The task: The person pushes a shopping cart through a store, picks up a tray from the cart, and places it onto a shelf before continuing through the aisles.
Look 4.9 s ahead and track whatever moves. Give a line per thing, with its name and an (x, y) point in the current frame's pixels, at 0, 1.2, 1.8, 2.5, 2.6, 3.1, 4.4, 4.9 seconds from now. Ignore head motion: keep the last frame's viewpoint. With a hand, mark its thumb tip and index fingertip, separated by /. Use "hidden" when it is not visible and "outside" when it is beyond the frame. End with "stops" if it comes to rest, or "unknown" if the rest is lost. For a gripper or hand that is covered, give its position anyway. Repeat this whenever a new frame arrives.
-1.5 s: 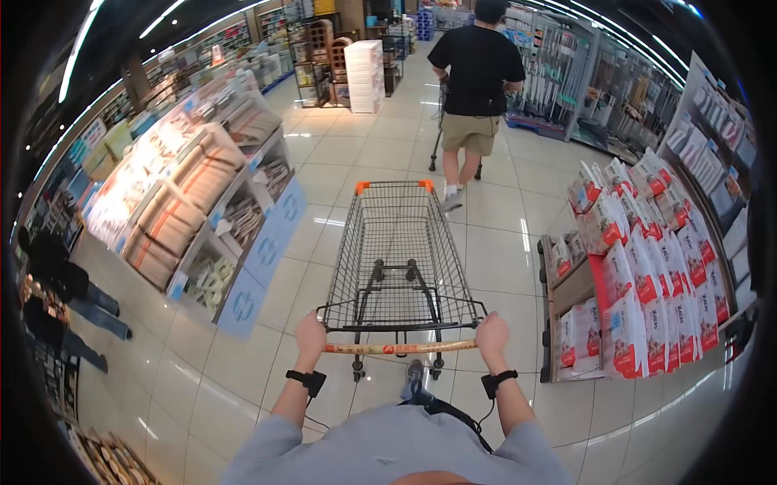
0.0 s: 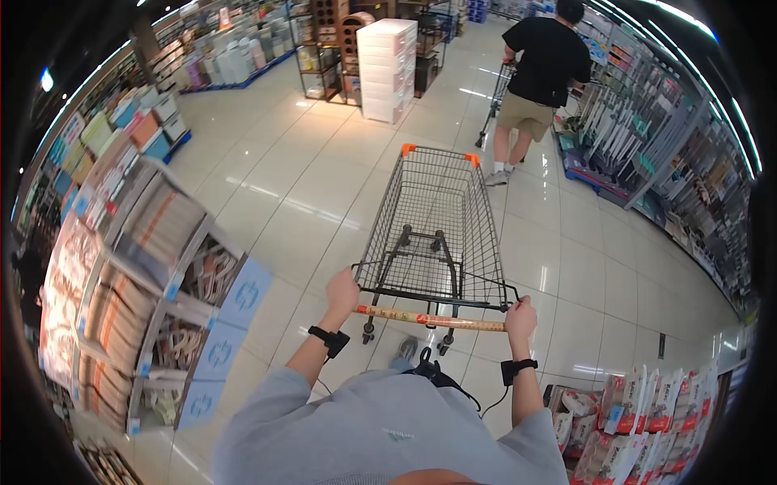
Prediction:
wire shopping cart with orange corners: (433, 236) (472, 82) (479, 58) (482, 43) (483, 41) (486, 34) (487, 22) (487, 19)
left hand: (353, 281)/(351, 276) (432, 92)/(431, 92) (448, 64)/(447, 64) (458, 46)/(456, 47) (460, 44)/(457, 44) (465, 35)/(463, 36) (472, 24)/(471, 23) (473, 20)/(472, 20)
right hand: (518, 302)/(521, 302) (517, 116)/(521, 114) (513, 82)/(518, 81) (510, 61)/(513, 60) (510, 58)/(513, 58) (509, 48)/(511, 48) (505, 32)/(507, 32) (504, 27)/(505, 28)

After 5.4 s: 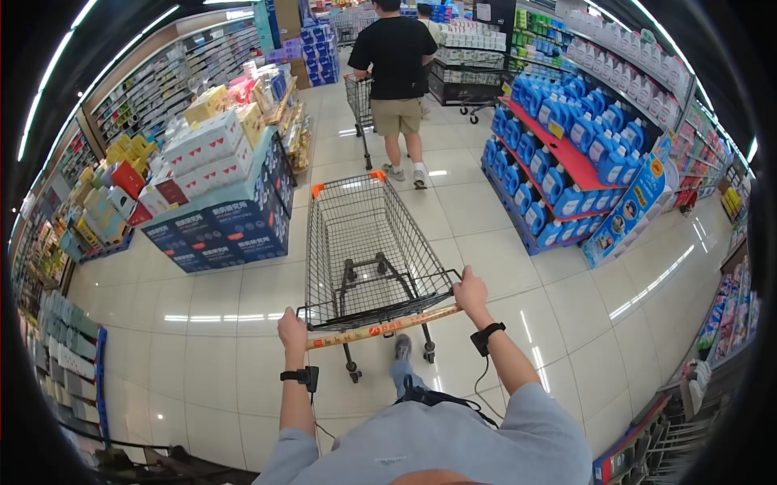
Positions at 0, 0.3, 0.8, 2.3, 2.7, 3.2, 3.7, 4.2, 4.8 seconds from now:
wire shopping cart with orange corners: (369, 257) (360, 190) (351, 134) (354, 73) (352, 64) (348, 59) (337, 56) (321, 55) (299, 57)
left hand: (297, 318)/(295, 317) (299, 246)/(297, 246) (309, 170)/(307, 170) (325, 87)/(323, 88) (330, 77)/(329, 77) (333, 73)/(330, 72) (331, 67)/(326, 65) (320, 64)/(315, 64) (302, 65)/(301, 66)
right hand: (460, 283)/(466, 275) (437, 216)/(442, 210) (413, 150)/(419, 146) (382, 78)/(385, 77) (380, 70)/(383, 68) (376, 62)/(378, 60) (364, 55)/(365, 54) (345, 53)/(346, 52) (319, 53)/(319, 52)

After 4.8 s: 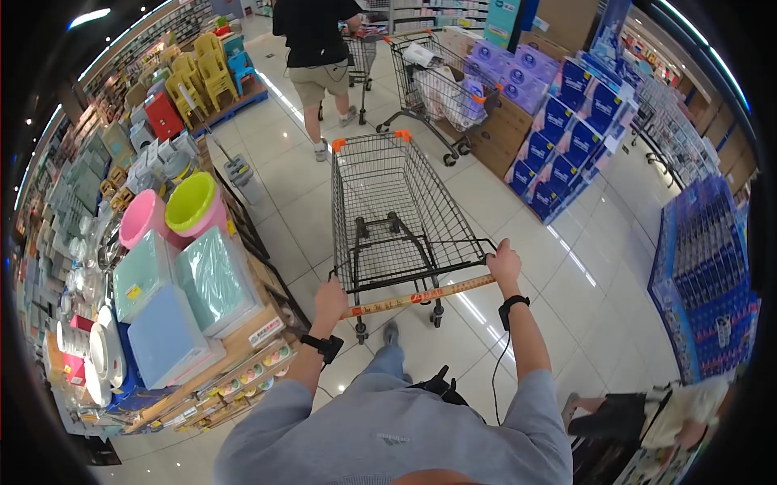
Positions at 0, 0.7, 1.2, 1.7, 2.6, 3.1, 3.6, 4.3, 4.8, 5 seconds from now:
wire shopping cart with orange corners: (391, 216) (346, 113) (326, 75) (321, 54) (340, 25) (359, 15) (385, 9) (418, 4) (438, 3) (444, 4)
left hand: (342, 292)/(336, 286) (314, 170)/(313, 165) (293, 113)/(292, 109) (284, 82)/(286, 79) (307, 41)/(309, 40) (330, 26)/(332, 25) (356, 15)/(359, 15) (393, 7)/(395, 7) (415, 4)/(417, 5) (422, 5)/(424, 5)
right hand: (493, 256)/(501, 249) (426, 130)/(431, 124) (380, 89)/(383, 87) (356, 66)/(360, 66) (360, 33)/(362, 33) (377, 23)/(378, 24) (395, 16)/(396, 17) (426, 10)/(426, 11) (444, 9)/(445, 10) (451, 9)/(452, 10)

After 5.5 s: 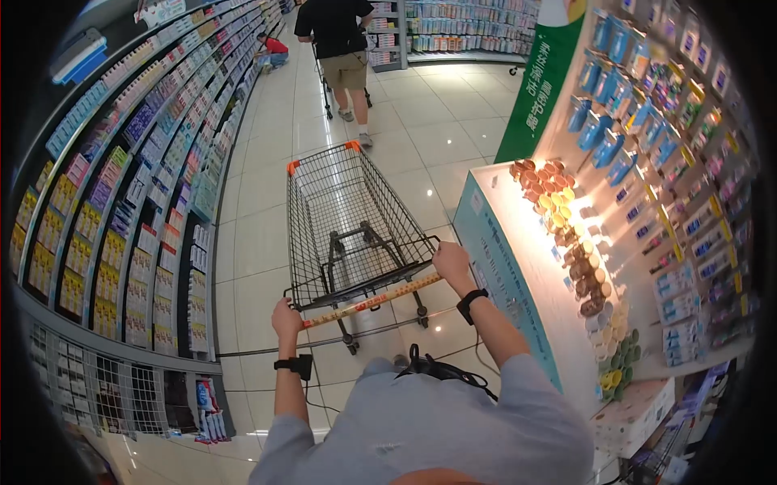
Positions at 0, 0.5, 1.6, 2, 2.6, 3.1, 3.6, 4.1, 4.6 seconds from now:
wire shopping cart with orange corners: (347, 230) (327, 138) (324, 57) (321, 40) (321, 30) (318, 22) (317, 18) (315, 15) (313, 13)
left hand: (290, 312)/(288, 300) (284, 198)/(283, 196) (298, 82)/(295, 84) (311, 54)/(307, 55) (313, 44)/(312, 45) (312, 33)/(311, 33) (309, 28)/(308, 29) (308, 23)/(307, 24) (308, 21)/(307, 21)
right hand: (438, 252)/(442, 254) (400, 152)/(401, 154) (360, 58)/(361, 58) (341, 46)/(347, 48) (340, 37)/(341, 37) (331, 27)/(335, 27) (332, 19)/(334, 21) (329, 16)/(332, 18) (327, 13)/(329, 15)

